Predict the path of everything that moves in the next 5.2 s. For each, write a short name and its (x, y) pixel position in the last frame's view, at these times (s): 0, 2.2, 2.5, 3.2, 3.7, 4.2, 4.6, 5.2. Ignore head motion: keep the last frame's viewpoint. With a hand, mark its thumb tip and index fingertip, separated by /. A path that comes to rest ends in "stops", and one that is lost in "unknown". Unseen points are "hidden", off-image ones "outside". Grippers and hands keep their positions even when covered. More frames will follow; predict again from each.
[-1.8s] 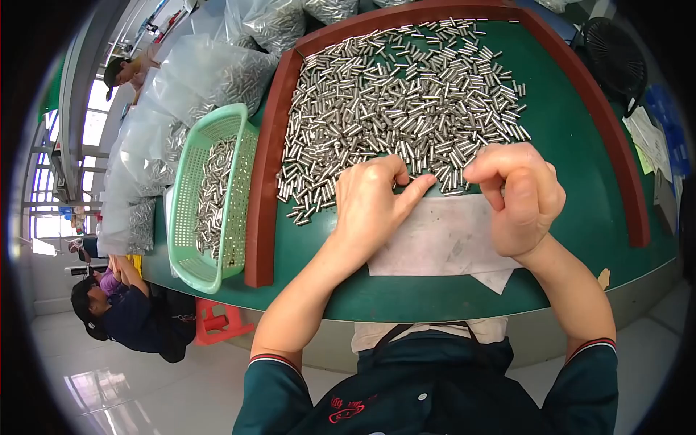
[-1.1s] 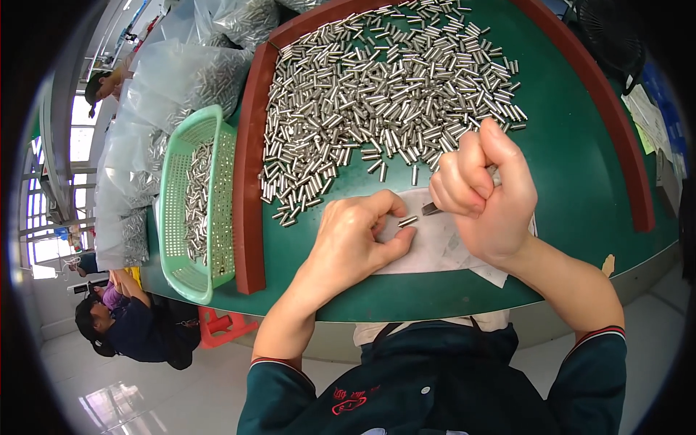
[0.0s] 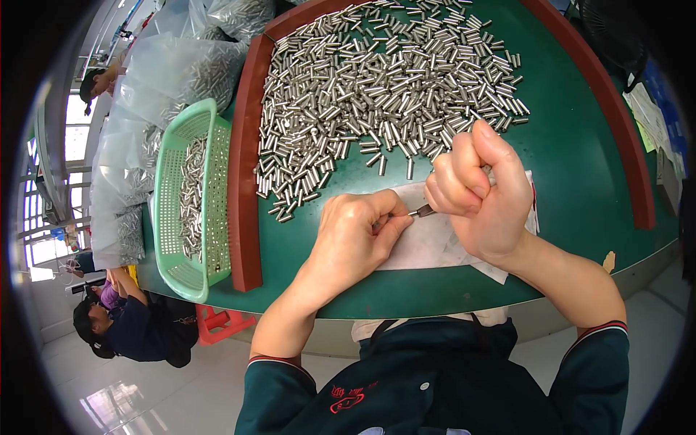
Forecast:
flat metal scraper blade: hidden (425, 212) (418, 207) hidden hidden hidden (412, 209) (409, 211)
small steel pin: (383, 165) (400, 200) (403, 208) stops
left hand: (399, 221)/(392, 222) (388, 205)/(385, 202) (392, 214)/(383, 211) stops

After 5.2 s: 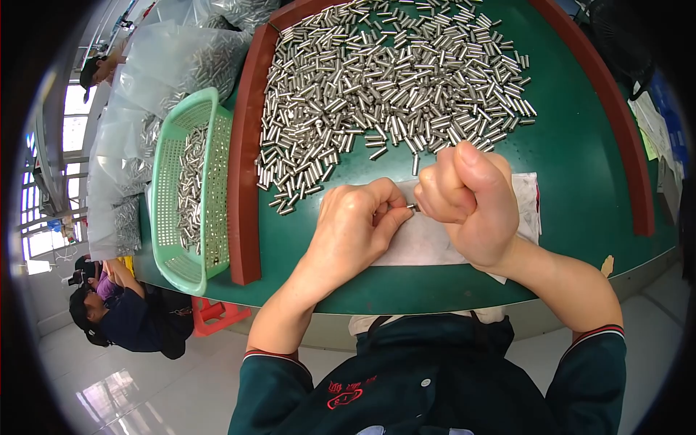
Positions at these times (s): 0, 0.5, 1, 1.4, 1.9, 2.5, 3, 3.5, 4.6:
flat metal scraper blade: (418, 208) (444, 186) (444, 189) (440, 195) (436, 202) stops
small steel pin: (377, 153) (377, 153) (377, 153) (381, 153) (411, 204) (411, 206) (370, 176) hidden hidden
left hand: (400, 212)/(390, 211) (398, 200)/(389, 201) (323, 138)/(348, 151) (374, 165)/(366, 161) (398, 211)/(393, 209) (398, 211)/(393, 210) (368, 183)/(367, 182) (320, 137)/(341, 158) (390, 228)/(392, 220)
right hand: (460, 136)/(472, 204) (515, 99)/(515, 164) (513, 101)/(512, 166) (506, 104)/(506, 170) (485, 122)/(490, 187) (480, 123)/(486, 192) (473, 125)/(482, 190) (473, 130)/(481, 190) (475, 122)/(483, 186)

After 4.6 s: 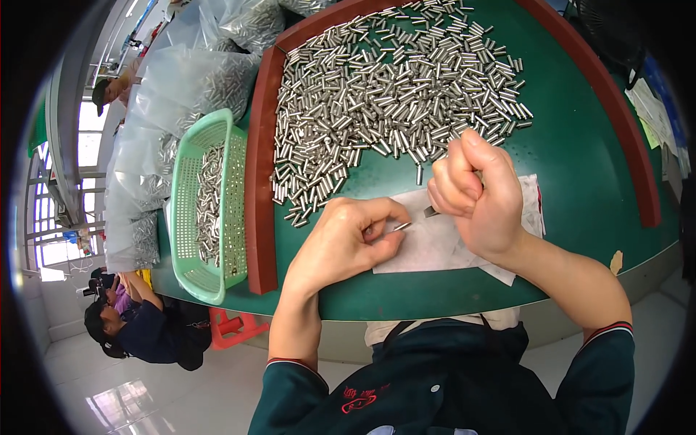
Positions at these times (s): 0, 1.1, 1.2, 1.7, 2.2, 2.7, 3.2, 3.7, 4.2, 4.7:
small steel pin: (400, 227) (419, 219) (419, 218) (362, 178) hidden hidden hidden hidden hidden hidden
left hand: (397, 237)/(399, 229) (410, 224)/(400, 226) (411, 224)/(401, 224) (351, 169)/(365, 172) (372, 160)/(370, 147) (406, 222)/(398, 223) (408, 221)/(400, 222) (410, 223)/(399, 223) (403, 215)/(397, 218) (333, 151)/(355, 165)
right hand: (466, 129)/(480, 191) (467, 142)/(476, 208) (461, 144)/(472, 209) (467, 143)/(477, 202) (465, 138)/(475, 197) (477, 140)/(483, 202) (474, 141)/(482, 204) (469, 142)/(478, 206) (484, 126)/(493, 192) (496, 118)/(500, 179)

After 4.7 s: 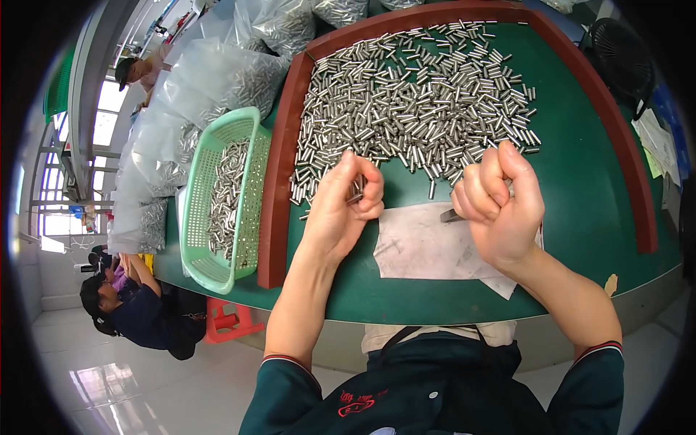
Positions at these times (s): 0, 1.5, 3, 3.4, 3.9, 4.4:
flat metal scraper blade: (449, 215) (439, 226) hidden hidden hidden (450, 222)
small steel pin: hidden (427, 229) (381, 183) hidden hidden hidden
left hand: (355, 160)/(374, 175) (414, 235)/(406, 235) (370, 181)/(390, 176) (348, 159)/(363, 191) (391, 181)/(386, 166) (394, 188)/(391, 180)
right hand: (504, 143)/(503, 199) (483, 160)/(486, 219) unknown

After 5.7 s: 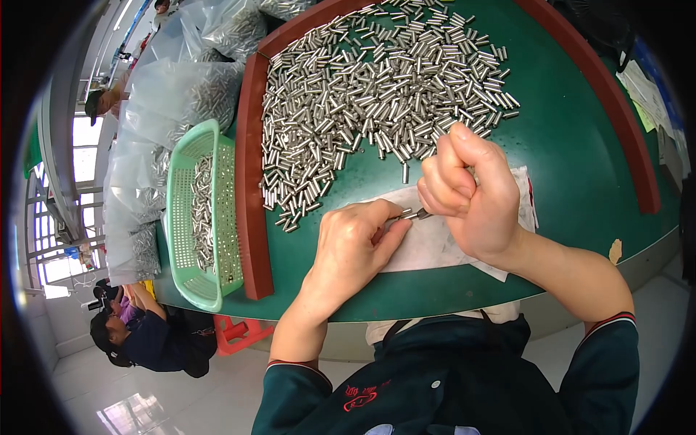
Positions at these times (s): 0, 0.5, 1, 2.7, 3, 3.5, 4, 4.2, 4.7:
small steel pin: (406, 211) (407, 211) (407, 215) (407, 213) (400, 205) (358, 178) hidden hidden hidden
left hand: (400, 225)/(392, 219) (401, 223)/(394, 222) (396, 225)/(394, 221) (398, 219)/(388, 219) (391, 211)/(382, 210) (348, 181)/(369, 169) (277, 169)/(303, 171) (156, 220)/(162, 207) (272, 174)/(264, 163)
right hand: (453, 126)/(472, 186) (447, 143)/(466, 207) (458, 125)/(472, 192) (445, 145)/(460, 208) (439, 142)/(452, 197) (446, 140)/(460, 197) (445, 137)/(462, 196) stops

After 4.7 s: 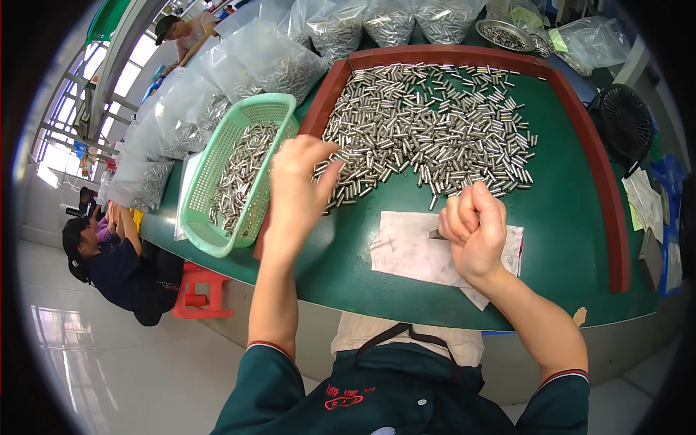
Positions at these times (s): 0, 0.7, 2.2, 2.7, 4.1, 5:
small steel pin: hidden hidden hidden hidden (395, 216) (411, 241)
left hand: (331, 163)/(329, 152) (405, 178)/(402, 178) (367, 136)/(363, 130) (372, 147)/(355, 119) (386, 220)/(384, 216) (396, 244)/(394, 241)
right hand: (477, 182)/(473, 227) (488, 179)/(481, 224) (455, 205)/(458, 245) (462, 202)/(463, 243) (464, 190)/(467, 235) (470, 185)/(465, 232)

